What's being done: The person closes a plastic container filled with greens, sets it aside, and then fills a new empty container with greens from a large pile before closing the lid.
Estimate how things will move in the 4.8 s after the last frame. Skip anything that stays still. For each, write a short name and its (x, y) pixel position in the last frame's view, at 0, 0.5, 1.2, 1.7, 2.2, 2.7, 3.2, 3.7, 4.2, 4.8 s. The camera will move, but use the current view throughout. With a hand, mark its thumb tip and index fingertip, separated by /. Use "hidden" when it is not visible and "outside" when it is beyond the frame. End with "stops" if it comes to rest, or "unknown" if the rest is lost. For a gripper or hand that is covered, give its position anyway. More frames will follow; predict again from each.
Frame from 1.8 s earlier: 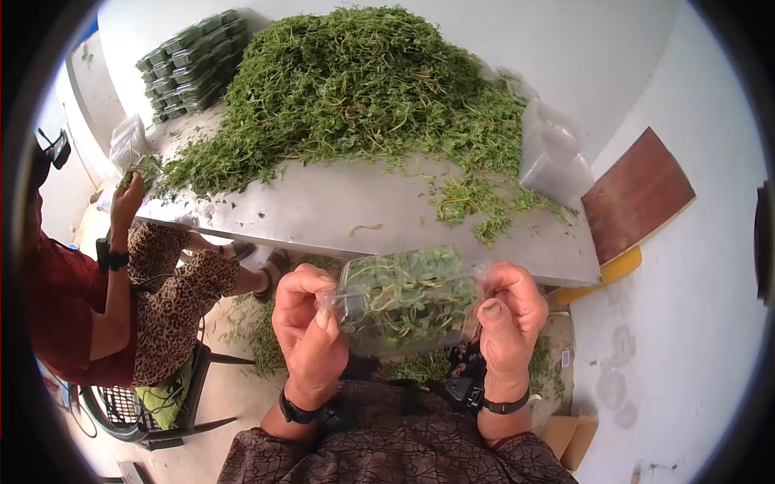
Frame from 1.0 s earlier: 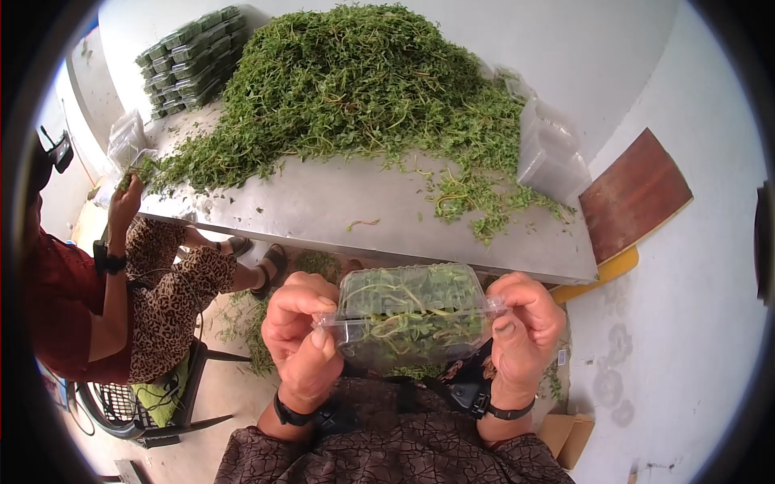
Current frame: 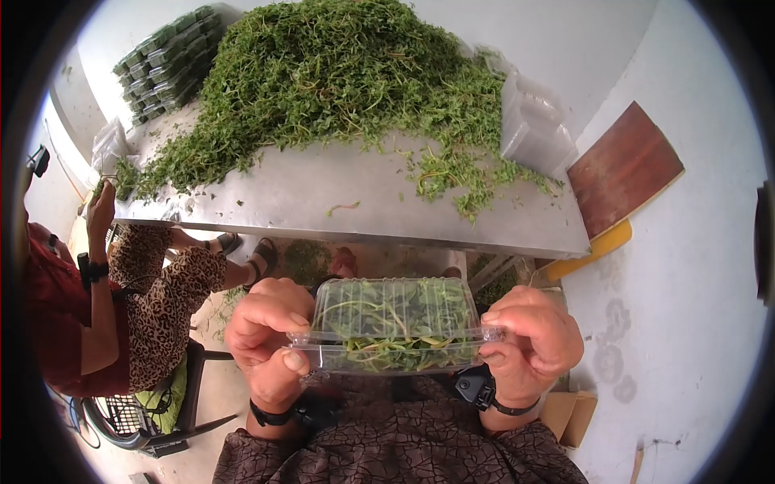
left hand: (307, 370)/(292, 326) (312, 363)/(298, 336) (325, 378)/(300, 356) (330, 373)/(304, 353) (345, 365)/(325, 346) (336, 360)/(326, 324) (340, 376)/(324, 339) (303, 359)/(320, 342) (315, 343)/(316, 333) (335, 354)/(316, 341)
right hand: (469, 348)/(489, 317) (468, 342)/(489, 318) (471, 342)/(492, 323) (472, 345)/(496, 327) (486, 342)/(511, 327) (486, 327)/(503, 316) (498, 349)/(514, 334) (492, 349)/(512, 332) (484, 356)/(504, 338) (493, 353)/(509, 337)

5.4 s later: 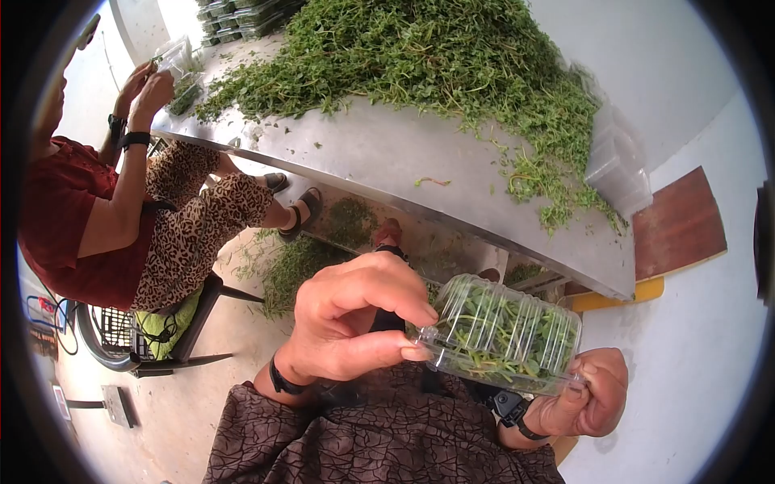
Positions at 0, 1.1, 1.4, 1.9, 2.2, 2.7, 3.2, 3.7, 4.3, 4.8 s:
clear plastic clamshell container filled with greens: (501, 334) (491, 340) (492, 332) (502, 316) (494, 274) (475, 203) (462, 190) (459, 189) (465, 191) (468, 188)
left hand: (428, 354)/(417, 319) (426, 371)/(407, 344) (417, 352)/(414, 337) (411, 332)/(402, 314) (410, 290)/(401, 272) (440, 222)/(443, 206) (446, 215)/(449, 194) (449, 213)/(446, 189) (452, 212)/(452, 198) (459, 210)/(460, 195)
right hand: (569, 381)/(585, 370) (569, 380)/(583, 368) (565, 371)/(581, 360) (553, 348)/(570, 346) (551, 304)/(571, 297) (506, 240)/(521, 210) (473, 215)/(476, 194) (478, 201)/(484, 191) (484, 212)/(485, 189) (487, 206)/(488, 189)

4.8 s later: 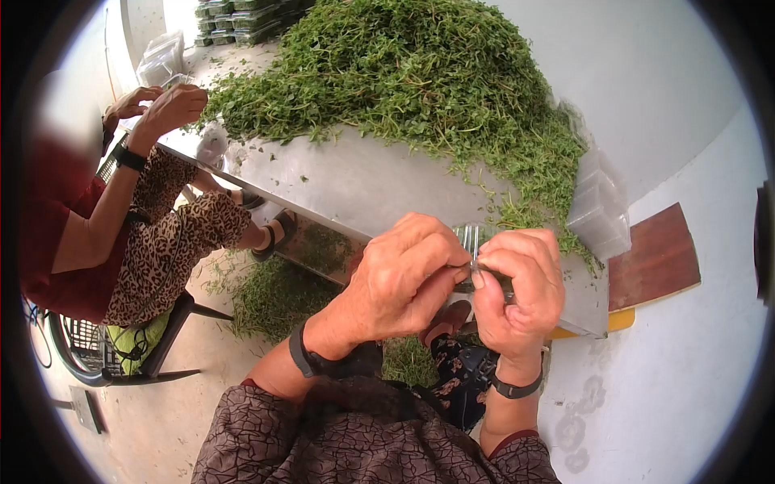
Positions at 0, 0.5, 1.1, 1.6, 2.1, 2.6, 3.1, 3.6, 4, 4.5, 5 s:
clear plastic clamshell container filled with greens: (466, 254) (437, 230) (413, 184) (377, 165) (354, 136) stops
left hand: (454, 272)/(459, 261) (388, 185)/(389, 190) (387, 207)/(382, 168) (341, 174)/(359, 146) (341, 182)/(358, 171) (418, 218)/(431, 205) (421, 215)/(424, 208) stops
right hand: (482, 270)/(488, 259) (508, 265)/(522, 240) (509, 270)/(508, 263) (500, 278)/(504, 269) (498, 278)/(503, 269) (590, 252)/(595, 241) (603, 221)/(604, 217) (609, 217)/(606, 216) (609, 221)/(607, 217) (610, 225)/(611, 223) (612, 219)/(614, 217)

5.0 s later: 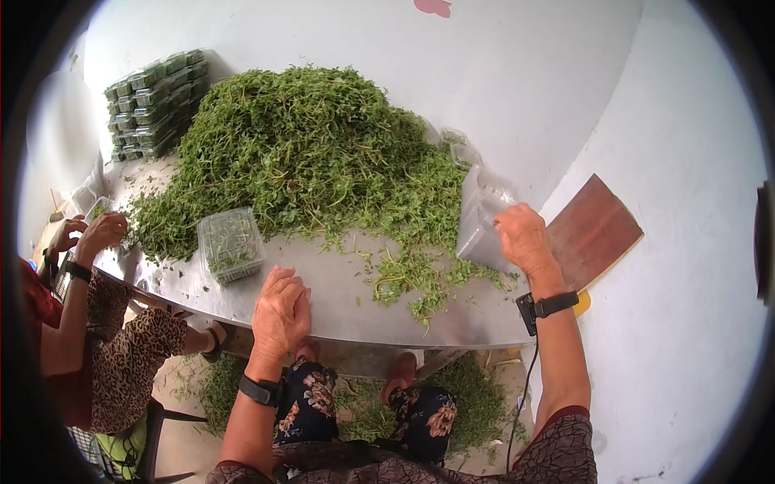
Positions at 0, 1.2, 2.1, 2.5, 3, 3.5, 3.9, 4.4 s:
empty clear plastic clamshell container: (492, 208) (503, 186) (509, 189) (509, 196) (511, 199) (514, 197) (521, 196) (569, 193)
left hand: (301, 294)/(302, 291) (301, 292)/(300, 291) (299, 293)/(299, 288) (300, 292)/(299, 286) (313, 295)/(316, 282) (464, 271)/(495, 240) (473, 258)/(494, 227) (478, 268)/(496, 235)
right hand: (500, 231)/(501, 228) (537, 174)/(538, 175) (540, 194)/(541, 191) (535, 200)/(536, 198) (543, 201)/(544, 199) (542, 203)/(543, 204) (549, 210)/(549, 207) (628, 247)/(621, 238)

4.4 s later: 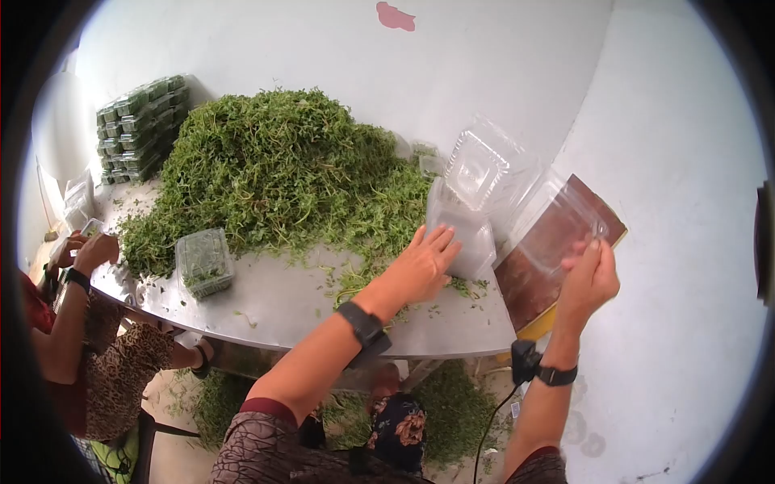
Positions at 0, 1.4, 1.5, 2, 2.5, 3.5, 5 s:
clear plastic clamshell container filled with greens: (203, 263) (203, 263) (203, 263) (205, 265) (177, 264) stops
empty clear plastic clamshell container: (523, 194) (364, 327) (371, 330) (362, 326) (352, 321) (274, 286) (261, 289)
left hand: (439, 277)/(455, 243) (268, 333)/(256, 302) (267, 331)/(256, 301) (256, 304)/(252, 282) (223, 300)/(213, 281) (270, 314)/(259, 293) (265, 337)/(251, 313)
right hand: (593, 243)/(585, 234) (428, 390)/(419, 376) (434, 390)/(423, 378) (422, 385)/(409, 376) (411, 380)/(399, 371) (255, 350)/(264, 320) (306, 330)/(296, 313)

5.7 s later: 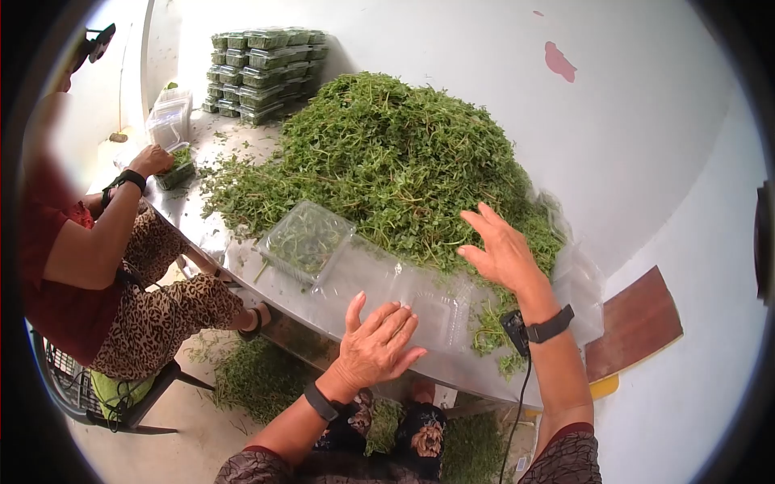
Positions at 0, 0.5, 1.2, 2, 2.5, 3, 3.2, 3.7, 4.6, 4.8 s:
empty clear plastic clamshell container: (400, 296) (400, 296) (400, 296) (400, 296) (400, 296) (400, 296) (400, 296) (425, 305) stops
handful of leafy greens: hidden hidden hidden hidden hidden hidden (536, 336) (549, 322) (464, 333) (464, 333)
left hand: (421, 349)/(412, 320) (421, 351)/(413, 322) (415, 347)/(410, 323) (387, 332)/(414, 322) (409, 335)/(438, 324) (409, 339)/(436, 317) (406, 337)/(434, 323) stops
right hand: (462, 252)/(466, 214) (404, 232)/(386, 192) (483, 235)/(469, 226) (542, 313)/(544, 301) (554, 316)/(554, 319) (530, 336)/(546, 324) (522, 342)/(542, 324) (546, 331)/(552, 324) (498, 321)/(501, 310) (507, 323)/(510, 310)

